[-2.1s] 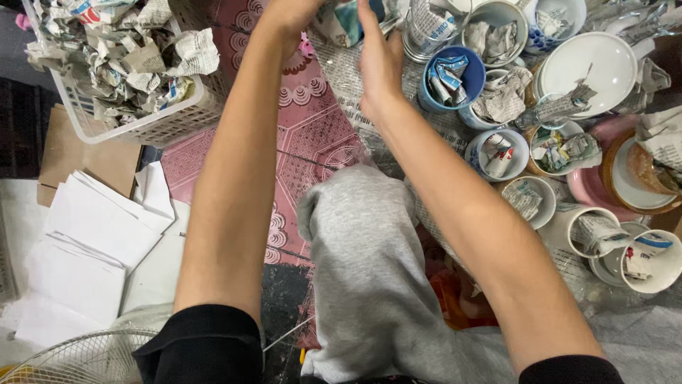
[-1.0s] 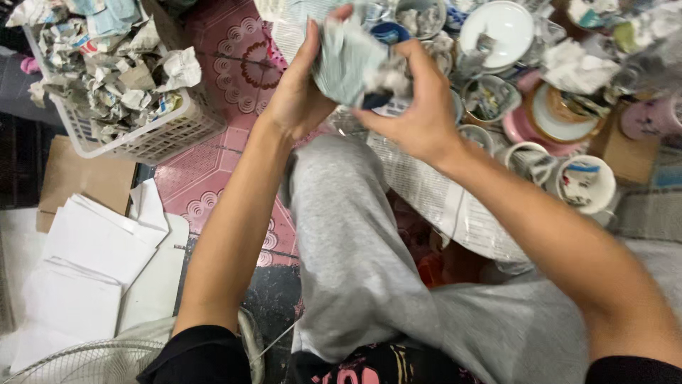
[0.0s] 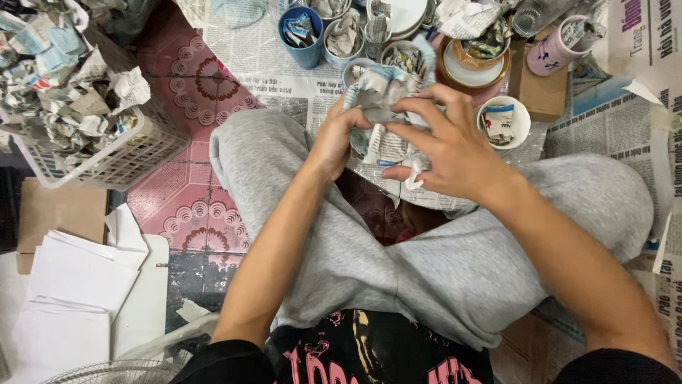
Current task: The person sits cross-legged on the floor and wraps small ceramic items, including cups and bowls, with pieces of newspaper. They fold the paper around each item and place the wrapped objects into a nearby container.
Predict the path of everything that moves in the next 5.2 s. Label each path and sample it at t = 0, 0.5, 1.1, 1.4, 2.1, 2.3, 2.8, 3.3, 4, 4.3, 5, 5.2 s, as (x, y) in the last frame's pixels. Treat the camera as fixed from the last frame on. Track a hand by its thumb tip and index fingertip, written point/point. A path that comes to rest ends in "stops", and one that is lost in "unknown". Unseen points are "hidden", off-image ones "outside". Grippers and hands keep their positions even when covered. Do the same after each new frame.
newspaper sheet with blue print: (386, 107) (377, 110) (370, 115) (370, 112) (373, 108) (372, 106) (373, 108) (372, 109) (357, 103) (359, 103) (370, 116) (375, 112)
left hand: (365, 124)/(376, 93) (361, 119)/(362, 74) (351, 111)/(359, 87) (348, 109)/(350, 88) (354, 114)/(365, 87) (354, 114)/(364, 86) (356, 108)/(366, 94) (355, 109)/(364, 74) (334, 93)/(355, 88) (332, 91)/(353, 85) (344, 100)/(346, 77) (348, 100)/(349, 74)
right hand: (387, 182)/(388, 124) (376, 177)/(377, 113) (391, 167)/(380, 162) (393, 166)/(373, 159) (387, 167)/(409, 123) (385, 178)/(386, 139) (390, 170)/(388, 165) (393, 167)/(401, 149) (374, 199)/(388, 169) (401, 157)/(400, 142) (401, 132)/(410, 125) (394, 139)/(406, 132)

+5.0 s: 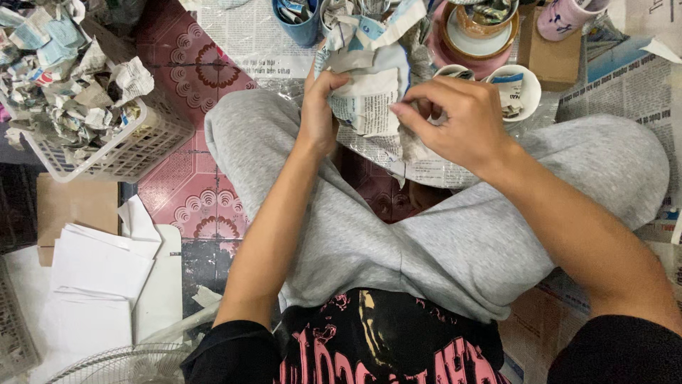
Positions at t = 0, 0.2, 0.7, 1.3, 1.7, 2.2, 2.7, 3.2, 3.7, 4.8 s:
white scalloped bowl with blue rim: (386, 64) (388, 58) (381, 68) (384, 84) (387, 87) (398, 94) (385, 108) (382, 108) (383, 106) (402, 126)
newspaper sheet with blue print: (364, 94) (369, 89) (358, 56) (411, 130) (380, 159) (372, 170) (383, 171) (385, 173) (388, 174) (400, 189)
left hand: (336, 78)/(338, 53) (340, 78)/(341, 50) (289, 52)/(358, 42) (333, 80)/(306, 42) (311, 50)/(368, 52) (322, 52)/(387, 59) (327, 55)/(382, 56) (329, 53)/(397, 64) (328, 55)/(393, 62) (366, 69)/(401, 86)
right hand: (396, 108)/(405, 101) (389, 117)/(402, 108) (379, 146)/(388, 134) (359, 202)/(355, 179) (373, 157)/(360, 132) (363, 188)/(342, 154) (370, 157)/(396, 104) (373, 156)/(398, 104) (372, 152)/(405, 82) (415, 111)/(444, 94)

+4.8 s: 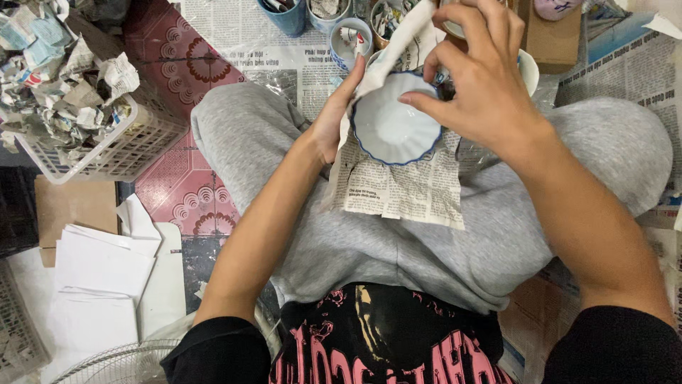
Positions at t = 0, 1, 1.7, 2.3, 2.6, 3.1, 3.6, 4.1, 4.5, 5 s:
white scalloped bowl with blue rim: (396, 118) (426, 92) (397, 112) (397, 133) (404, 134) (408, 138) stops
newspaper sheet with blue print: (396, 183) (369, 125) (297, 58) (317, 66) (327, 74) (361, 91) (375, 87) (387, 92) (395, 93) (387, 69)
left hand: (358, 60)/(397, 76) (361, 81)/(368, 61) (220, 29)/(242, 14) (269, 37)/(267, 21) (292, 43)/(287, 22) (349, 76)/(348, 56) (363, 81)/(363, 52) (355, 79)/(359, 60) (328, 49)/(350, 34) (362, 82)/(363, 61)
right hand: (410, 102)/(440, 84) (452, 60)/(465, 74) (415, 91)/(431, 87) (403, 115)/(414, 102) (411, 108)/(421, 97) (410, 71)/(410, 67) (401, 70)/(399, 59) (407, 71)/(407, 42) (441, 71)/(419, 67) (440, 66)/outside

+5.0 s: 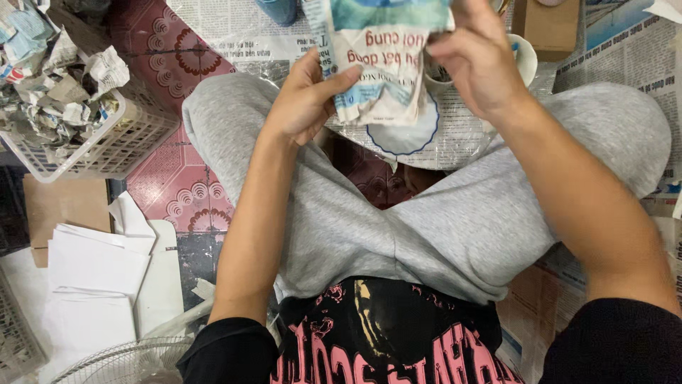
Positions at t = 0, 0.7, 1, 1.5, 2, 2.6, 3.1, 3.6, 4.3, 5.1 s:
newspaper sheet with blue print: (382, 59) (378, 59) (385, 65) (385, 67) (390, 84) (360, 72) (369, 79) (389, 77) (397, 118) (373, 53)
left hand: (356, 73)/(356, 50) (349, 65)/(354, 45) (356, 76)/(360, 57) (355, 77)/(359, 58) (343, 77)/(360, 64) (348, 60)/(339, 31) (352, 60)/(355, 32) (365, 65)/(374, 61) (383, 106)/(376, 99) (382, 114)/(374, 106)
right hand: (437, 53)/outside (404, 105)/(388, 44) (400, 107)/(391, 77) (395, 92)/(390, 51) (406, 75)/(400, 66) (413, 102)/(388, 79) (378, 126)/(362, 72) (404, 86)/(396, 68) (408, 115)/(395, 96) (391, 51)/(394, 35)

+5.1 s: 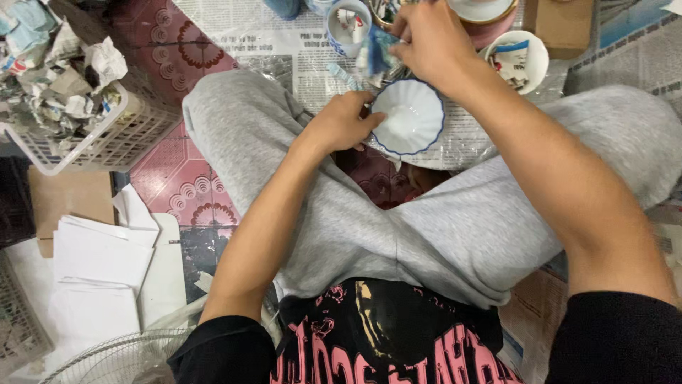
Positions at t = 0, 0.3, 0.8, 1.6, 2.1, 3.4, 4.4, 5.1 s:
white scalloped bowl with blue rim: (407, 116) (408, 118) (405, 119) (393, 45) (392, 41) (396, 26) stops
small torn newspaper scrap: hidden hidden hidden (391, 111) (391, 111) (416, 71) (406, 67) (379, 39)
left hand: (385, 113)/(376, 105) (382, 114)/(375, 109) (377, 110)/(377, 112) (367, 44)/(369, 53) (358, 94)/(357, 81) (389, 92)/(395, 62) (381, 75)/(392, 56) (369, 62)/(375, 21)
right hand: (395, 49)/(399, 32) (397, 52)/(394, 53) (391, 54)/(392, 44) (416, 28)/(429, 14) (413, 25)/(430, 10) (418, 73)/(417, 60) (420, 64)/(408, 46) (385, 69)/(378, 48)

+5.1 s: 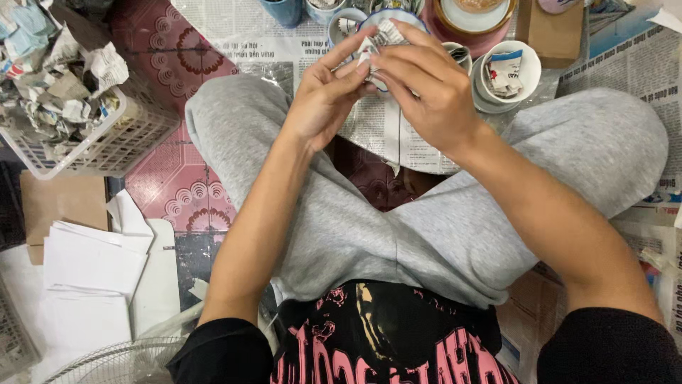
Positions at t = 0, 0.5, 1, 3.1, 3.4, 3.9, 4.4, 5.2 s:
small torn newspaper scrap: (375, 48) (358, 73) hidden hidden hidden hidden hidden hidden
round newspaper-wrapped bundle: hidden hidden hidden hidden (188, 12) (384, 107) (420, 181) (394, 182)
left hand: (365, 70)/(371, 31) (356, 86)/(357, 51) (324, 15)/(321, 11) unknown
right hand: (381, 76)/(374, 57) (375, 88)/(368, 70) (339, 29)/(335, 23) (286, 69)/(296, 65) (301, 72)/(302, 67) (391, 78)/(369, 87) (437, 175)/(441, 146) (409, 199)/(410, 185)

